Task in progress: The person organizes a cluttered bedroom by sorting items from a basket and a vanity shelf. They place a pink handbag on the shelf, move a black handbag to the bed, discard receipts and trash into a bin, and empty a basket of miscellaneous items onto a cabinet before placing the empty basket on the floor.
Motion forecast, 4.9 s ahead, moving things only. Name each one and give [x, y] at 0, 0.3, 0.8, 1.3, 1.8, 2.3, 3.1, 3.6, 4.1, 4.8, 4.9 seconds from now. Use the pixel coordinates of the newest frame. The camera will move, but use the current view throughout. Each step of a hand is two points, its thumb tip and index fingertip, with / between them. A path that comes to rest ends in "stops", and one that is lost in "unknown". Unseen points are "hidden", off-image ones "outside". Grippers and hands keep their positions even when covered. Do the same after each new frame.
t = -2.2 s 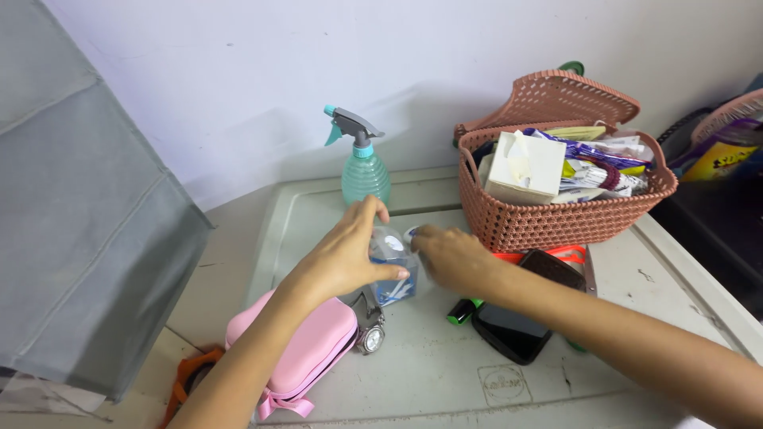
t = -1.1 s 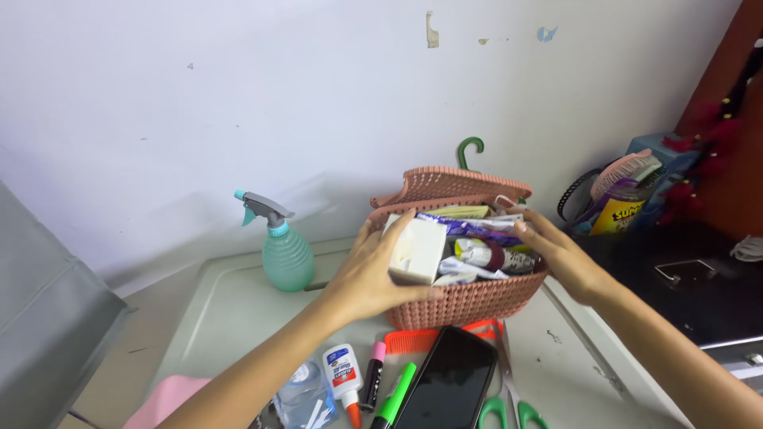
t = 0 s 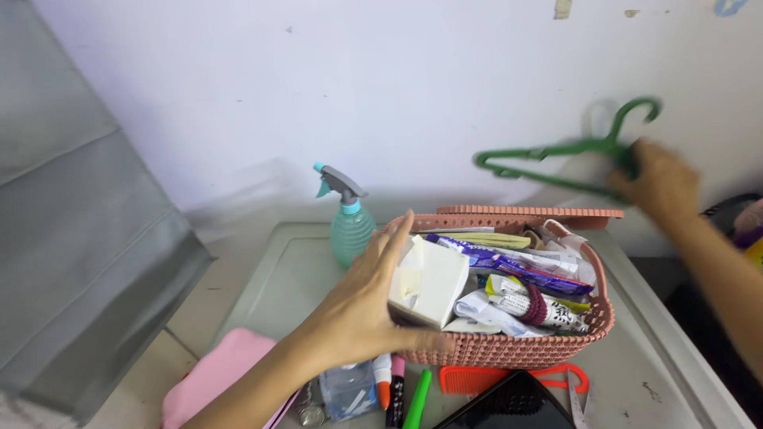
pink woven plastic basket: [501, 298] [540, 220] stops
pink woven basket lid: [531, 216] [531, 216] [531, 216] [531, 216] [531, 216] [531, 216] [531, 216] [531, 216] [531, 216] [531, 216] [617, 97]
green plastic hanger: [590, 161] [578, 81] outside hidden hidden hidden hidden hidden hidden hidden hidden
small white cardboard box: [427, 282] [427, 282] [427, 282] [427, 282] [427, 282] [427, 282] [427, 282] [427, 282] [427, 282] [427, 282] [496, 182]
left hand: [445, 347]/[400, 214] [408, 241]/[295, 108] outside unknown
right hand: [613, 172]/[635, 160] [630, 76]/[647, 56] [30, 416]/[38, 352] unknown

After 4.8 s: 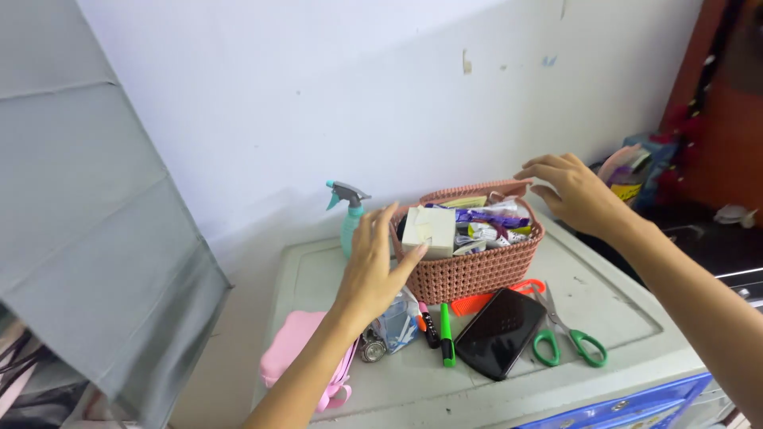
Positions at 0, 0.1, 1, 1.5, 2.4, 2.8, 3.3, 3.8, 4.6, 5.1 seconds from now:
pink woven basket lid: [477, 191] [465, 195] [528, 183] [613, 154] [551, 173] stops
small white cardboard box: [429, 231] [424, 239] [316, 242] [309, 267] [650, 220] [651, 245] hidden hidden hidden hidden
bunch of purple packets and yellow papers: [486, 213] [486, 213] [486, 213] [486, 213] [486, 213] [486, 213] [486, 213] [432, 222] [573, 231] [530, 221]
left hand: [421, 252]/[389, 208] [438, 241]/[405, 199] [358, 217]/[338, 182] [338, 237]/[324, 210] [664, 184]/[654, 156] [687, 220]/[661, 188] [506, 176]/[493, 160] [424, 224]/[408, 197] [421, 256]/[407, 242] [424, 238]/[402, 235]
right hand: [531, 196]/[518, 181] [518, 195]/[503, 182] [532, 129]/[527, 124] [596, 187]/[591, 177] [680, 256]/[660, 233] [682, 209]/[692, 212] [559, 175]/[550, 165] [453, 222]/[436, 205] [570, 233]/[574, 217] [514, 200]/[519, 192]

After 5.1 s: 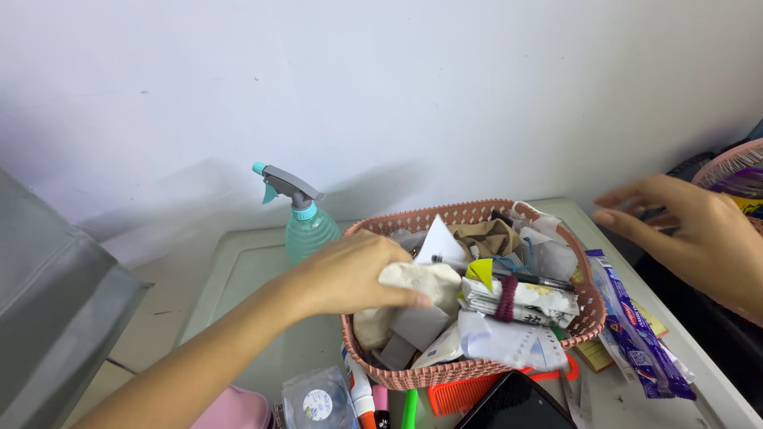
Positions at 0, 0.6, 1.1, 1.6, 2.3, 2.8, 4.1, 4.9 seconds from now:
pink woven plastic basket: [470, 298] [476, 277] [468, 283] [484, 287] [517, 260] [493, 312] [534, 110] [499, 187]
left hand: [424, 306]/[391, 279] [357, 264]/[342, 271] [352, 308]/[335, 245] [374, 324]/[360, 244] [403, 402]/[376, 250] [343, 254]/[380, 256] [368, 150]/[341, 71] [390, 187]/[383, 180]
right hand: [592, 232]/[601, 211] [536, 219]/[536, 175] [559, 246]/[595, 180] [629, 210]/[551, 224] [644, 219]/[566, 221] [621, 239]/[557, 245] [727, 45]/[597, 45] [655, 129]/[561, 160]

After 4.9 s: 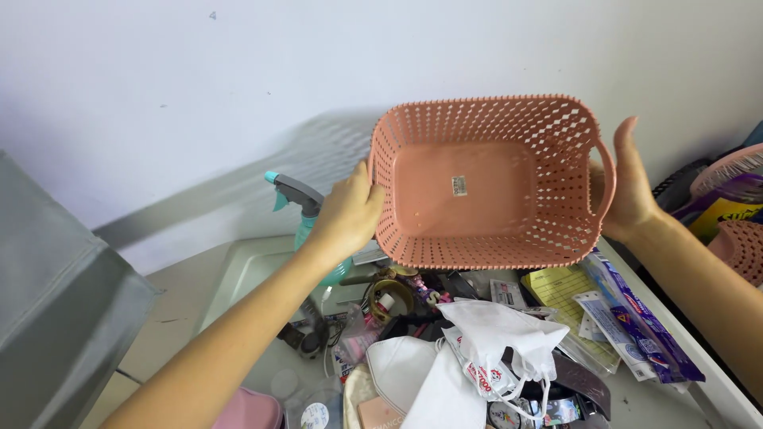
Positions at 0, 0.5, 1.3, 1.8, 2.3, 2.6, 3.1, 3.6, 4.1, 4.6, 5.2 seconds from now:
pink woven plastic basket: [486, 182] [490, 191] [642, 154] outside outside outside outside outside outside outside outside
left hand: [381, 185]/[374, 178] [386, 183]/[373, 152] [492, 125]/[482, 109] outside outside outside outside outside outside outside outside
right hand: [636, 123]/[548, 155] [443, 219]/[435, 209] outside outside unknown

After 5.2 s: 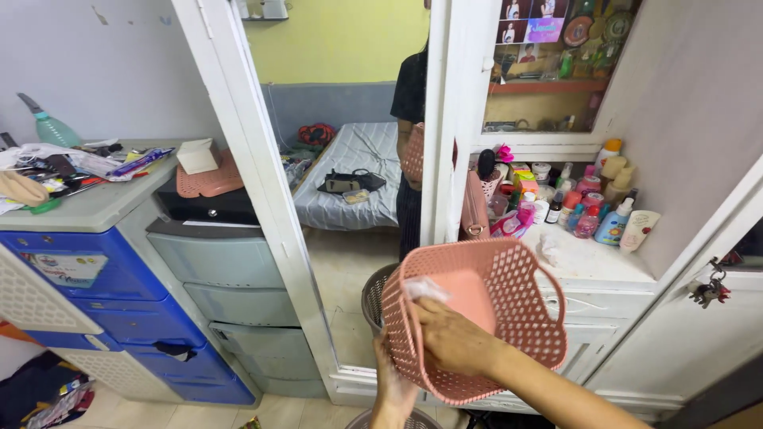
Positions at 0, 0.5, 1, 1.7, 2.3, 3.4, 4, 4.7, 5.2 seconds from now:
pink woven plastic basket: [472, 319] [403, 330] [213, 291] [33, 242] [177, 330] [237, 340] [322, 349] [405, 376] [404, 358]
white wiping cloth: [424, 292] [383, 286] [279, 250] [151, 263] [189, 342] [239, 363] hidden hidden hidden
left hand: [383, 331]/[405, 315] [395, 354]/[324, 326] [161, 376]/[110, 326] outside [107, 371]/[136, 323] [176, 357]/[210, 308] [289, 407]/[314, 330] outside/[399, 380] [365, 369]/[380, 313]
right hand: [416, 342]/[401, 306] [376, 341]/[371, 304] [244, 309]/[244, 264] [95, 292]/[123, 280] [188, 365]/[172, 357] [222, 380]/[238, 372] [362, 389]/[367, 372] [433, 422]/[436, 411] [399, 369]/[410, 348]

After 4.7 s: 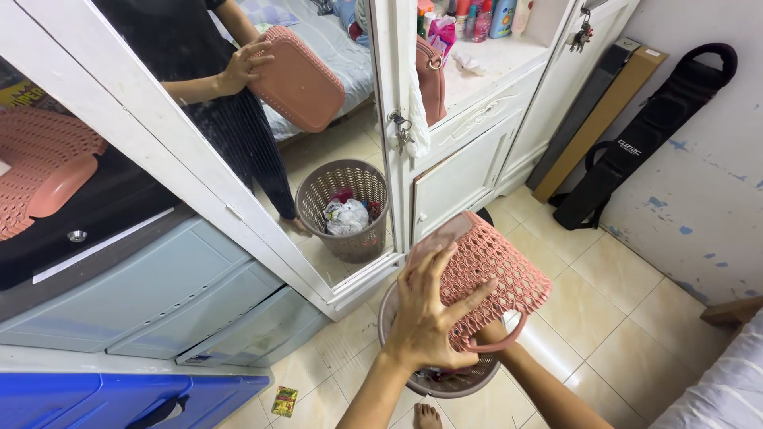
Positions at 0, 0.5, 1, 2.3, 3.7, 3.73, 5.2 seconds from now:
pink woven plastic basket: [479, 280] [451, 269] [435, 267] [362, 324] outside outside outside
white wiping cloth: hidden hidden [408, 241] [335, 323] hidden hidden hidden
left hand: [488, 352]/[495, 285] [428, 307]/[391, 250] [391, 306]/[363, 258] [329, 369]/[287, 331] outside outside outside
right hand: [461, 303]/[453, 293] [417, 287]/[408, 265] [389, 269]/[383, 267] [349, 345]/[337, 339] outside outside outside

